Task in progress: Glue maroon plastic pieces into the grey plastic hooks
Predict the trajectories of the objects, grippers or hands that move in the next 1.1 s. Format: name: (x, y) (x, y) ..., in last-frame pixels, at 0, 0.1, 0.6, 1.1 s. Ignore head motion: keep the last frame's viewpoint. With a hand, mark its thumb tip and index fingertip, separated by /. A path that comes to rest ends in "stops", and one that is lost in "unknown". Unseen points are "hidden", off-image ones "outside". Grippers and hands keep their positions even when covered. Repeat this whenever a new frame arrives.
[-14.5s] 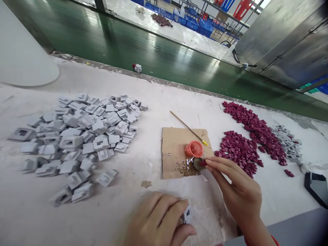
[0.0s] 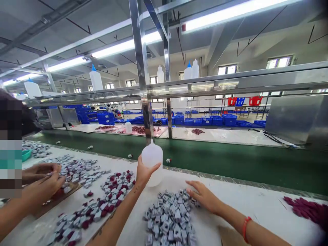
pile of grey plastic hooks: (170, 217) (170, 217) (167, 223) (166, 242)
left hand: (151, 155)/(148, 152) (150, 156)/(146, 153) (161, 193)/(161, 189) (180, 199)/(183, 202)
right hand: (185, 189)/(185, 183) (182, 190)/(182, 187) (184, 209)/(183, 201) (180, 211)/(178, 206)

